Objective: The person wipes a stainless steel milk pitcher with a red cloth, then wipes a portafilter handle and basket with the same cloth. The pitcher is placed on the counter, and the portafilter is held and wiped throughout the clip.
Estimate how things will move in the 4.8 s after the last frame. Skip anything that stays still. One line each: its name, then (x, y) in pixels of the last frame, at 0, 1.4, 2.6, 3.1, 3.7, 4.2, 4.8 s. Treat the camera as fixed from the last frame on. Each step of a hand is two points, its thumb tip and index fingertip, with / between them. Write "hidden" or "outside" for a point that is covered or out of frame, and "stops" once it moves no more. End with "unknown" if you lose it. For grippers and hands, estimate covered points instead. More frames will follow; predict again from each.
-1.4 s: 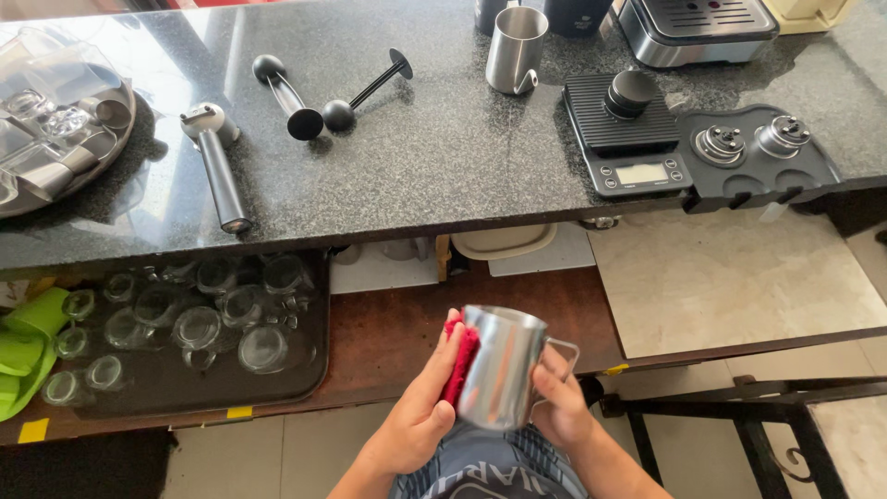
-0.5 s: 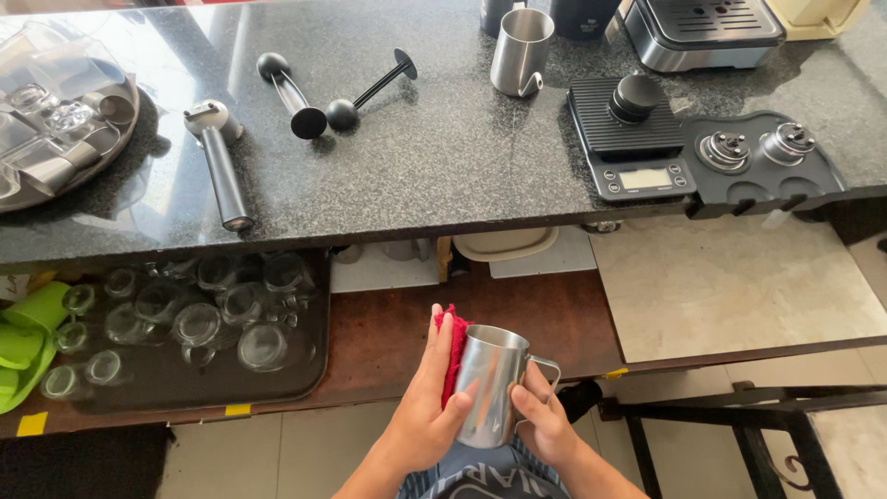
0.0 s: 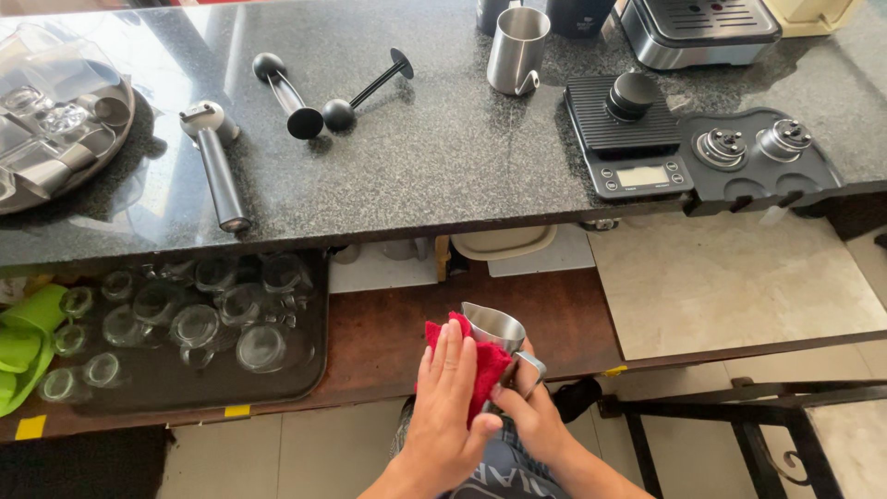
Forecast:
stainless steel milk pitcher: (495, 347) (466, 346) (564, 187) (553, 155) (557, 151) stops
red cloth: (480, 360) (424, 363) (458, 368) (447, 367) stops
left hand: (501, 416)/(466, 341) (429, 364)/(430, 332) (452, 397)/(462, 358) (444, 391)/(448, 355) stops
right hand: (497, 389)/(500, 330) (507, 340)/(514, 319) (539, 234)/(574, 176) (539, 196)/(569, 132) (544, 192)/(580, 119) (545, 191)/(589, 115) (545, 188)/(594, 115)

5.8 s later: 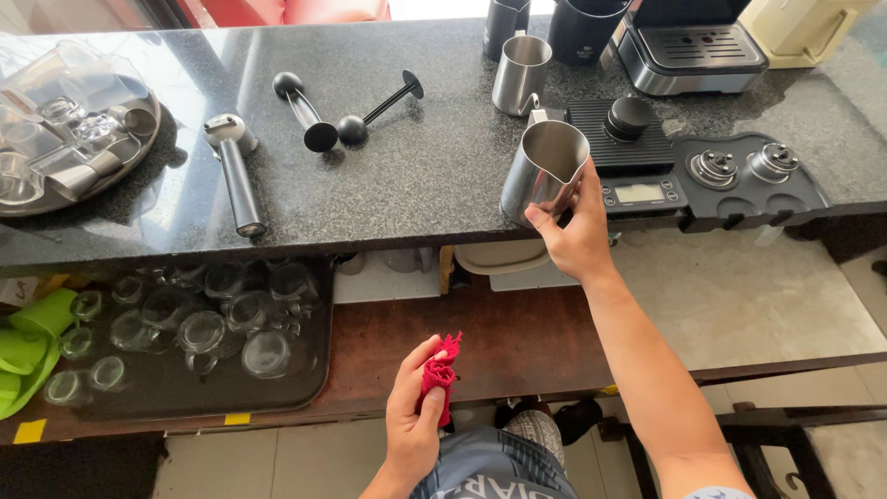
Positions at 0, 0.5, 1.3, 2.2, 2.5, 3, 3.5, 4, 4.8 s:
stainless steel milk pitcher: (545, 173) (544, 171) (547, 166) (558, 166) stops
red cloth: (439, 373) (438, 374) (435, 372) (432, 374) (431, 374) (429, 371) (405, 363) (397, 359) (391, 362)
left hand: (440, 388)/(449, 363) (439, 388)/(448, 363) (435, 387)/(444, 365) (432, 388)/(441, 366) (432, 387)/(441, 366) (430, 383)/(439, 365) (407, 373)/(411, 347) (398, 367)/(398, 342) (395, 369)/(394, 345)
right hand: (529, 208)/(575, 144) (528, 207)/(575, 145) (531, 200)/(581, 141) (544, 200)/(590, 137) (550, 202)/(611, 141) (594, 203)/(652, 129) (558, 74)/(556, 39) (549, 67)/(547, 58) (548, 64)/(547, 54)

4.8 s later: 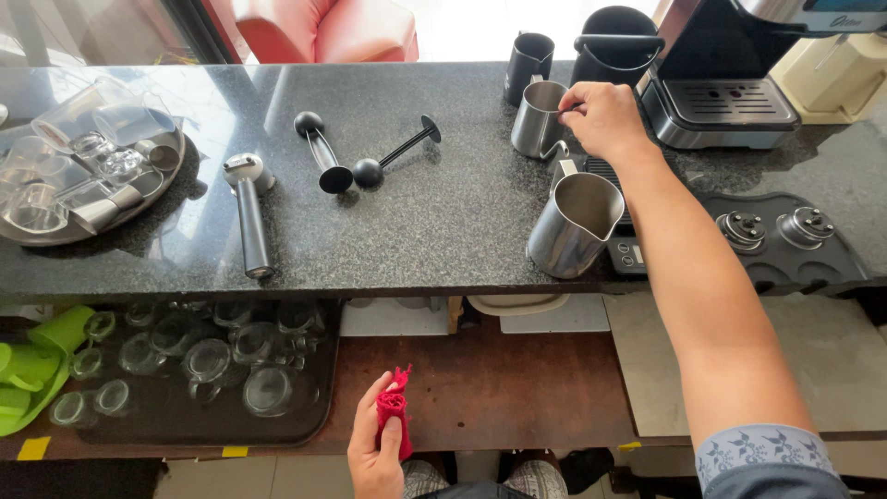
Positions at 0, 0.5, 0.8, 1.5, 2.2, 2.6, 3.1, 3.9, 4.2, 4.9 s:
red cloth: (392, 408) (390, 411) (389, 410) (403, 427) (395, 438) (375, 423) (344, 439) (341, 431) (347, 432) (412, 379)
portafilter with black handle: (251, 212) (251, 212) (251, 212) (251, 212) (251, 212) (251, 212) (251, 212) (245, 202) (292, 228) (521, 432)
left hand: (395, 416)/(396, 390) (392, 420)/(393, 394) (391, 419)/(392, 393) (404, 436)/(407, 407) (397, 447)/(402, 419) (362, 426)/(374, 405) (318, 443)/(331, 405) (342, 436)/(344, 412) (348, 433)/(349, 407) (411, 391)/(407, 356)
right hand: (563, 116)/(563, 106) (563, 117)/(563, 108) (571, 97)/(586, 66) (554, 263)/(633, 216) (545, 273)/(621, 222) (514, 319)/(547, 296) (377, 259)/(373, 231) (232, 251)/(257, 199) (303, 266)/(288, 232) outside/(515, 435)

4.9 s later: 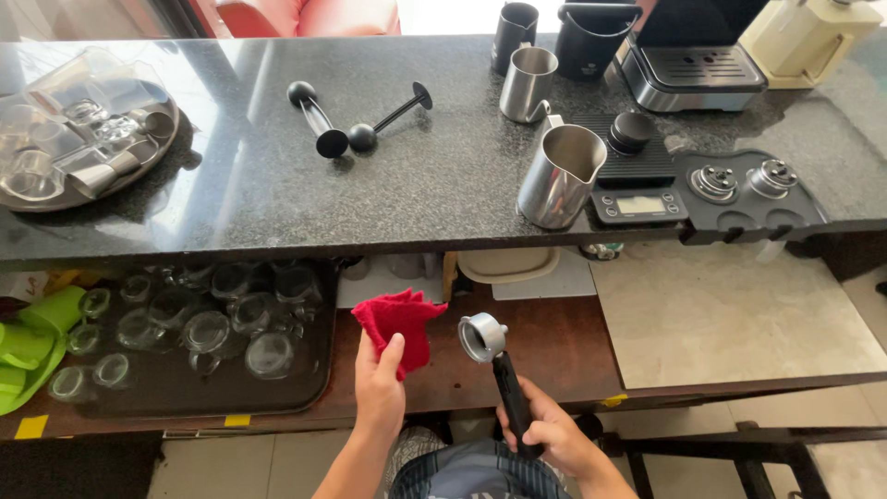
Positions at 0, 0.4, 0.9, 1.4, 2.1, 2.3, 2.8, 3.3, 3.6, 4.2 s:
red cloth: (396, 327) (441, 347) (437, 349) (434, 355) (429, 368) (417, 355) (418, 357) (418, 359) (454, 357) (437, 349)
portafilter with black handle: (503, 374) (503, 390) (497, 389) (493, 393) (483, 395) (472, 414) (472, 418) (474, 422) (494, 396) (482, 421)
left hand: (396, 337)/(390, 307) (443, 358)/(453, 346) (437, 372)/(456, 362) (452, 380)/(456, 351) (445, 404)/(437, 347) (420, 397)/(432, 337) (415, 396)/(436, 343) (394, 383)/(444, 352) (425, 402)/(441, 336) (411, 378)/(445, 359)
right hand: (526, 433)/(497, 376) (523, 402)/(490, 398) (519, 403)/(481, 399) (515, 408)/(476, 407) (502, 410)/(468, 419) (496, 424)/(461, 434) (493, 430)/(461, 442) (498, 431)/(471, 451) (518, 403)/(485, 426) (511, 424)/(481, 456)

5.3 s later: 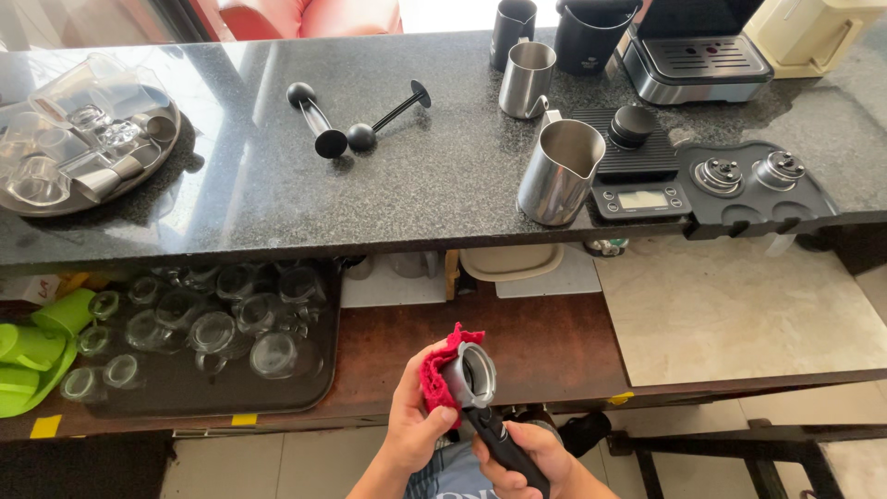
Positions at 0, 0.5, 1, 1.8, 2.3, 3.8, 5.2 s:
red cloth: (441, 371) (442, 354) (435, 353) (418, 352) (424, 350) (412, 351) (423, 349)
portafilter with black handle: (484, 417) (474, 427) (471, 427) (476, 413) (480, 412) (468, 393) (467, 396)
left hand: (450, 409)/(443, 347) (423, 375)/(463, 368) (418, 375)/(450, 356) (421, 369)/(439, 355) (421, 370)/(435, 330) (422, 360)/(408, 341) (419, 358)/(413, 344)
right hand: (510, 424)/(484, 456) (501, 434)/(472, 461) (502, 435)/(472, 462) (502, 419)/(474, 437) (501, 418)/(476, 432) (486, 418)/(464, 393) (478, 430)/(464, 398)

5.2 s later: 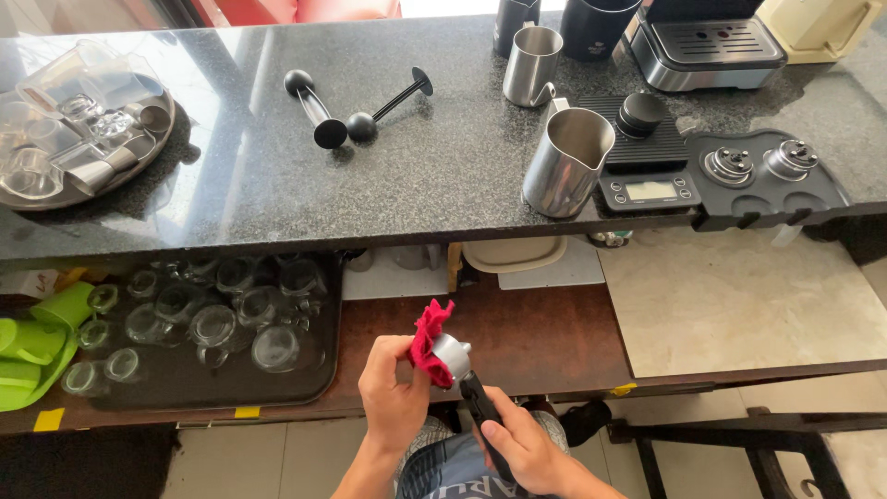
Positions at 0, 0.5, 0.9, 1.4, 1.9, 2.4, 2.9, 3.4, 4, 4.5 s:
red cloth: (428, 344) (418, 339) (452, 364) (442, 357) (434, 340) (417, 347) (416, 336) (429, 338) (446, 337) (449, 370)
portafilter with black handle: (473, 391) (475, 395) (475, 396) (475, 394) (475, 396) (473, 393) (489, 363) (496, 360) stops
left hand: (424, 353)/(417, 339) (438, 359)/(427, 336) (429, 372)/(439, 350) (423, 358)/(423, 340) (444, 365)/(444, 346) (435, 362)/(427, 344) (423, 351)/(423, 331) (428, 353)/(420, 343) (449, 369)/(459, 337) (446, 378)/(471, 346)
right hand: (483, 426)/(469, 392) (479, 426)/(468, 385) (496, 424)/(473, 407) (489, 428)/(472, 404) (483, 428)/(486, 384) (487, 426)/(475, 397) (491, 398)/(488, 374) (495, 393)/(492, 367) (502, 389)/(490, 374) (500, 395)/(494, 362)

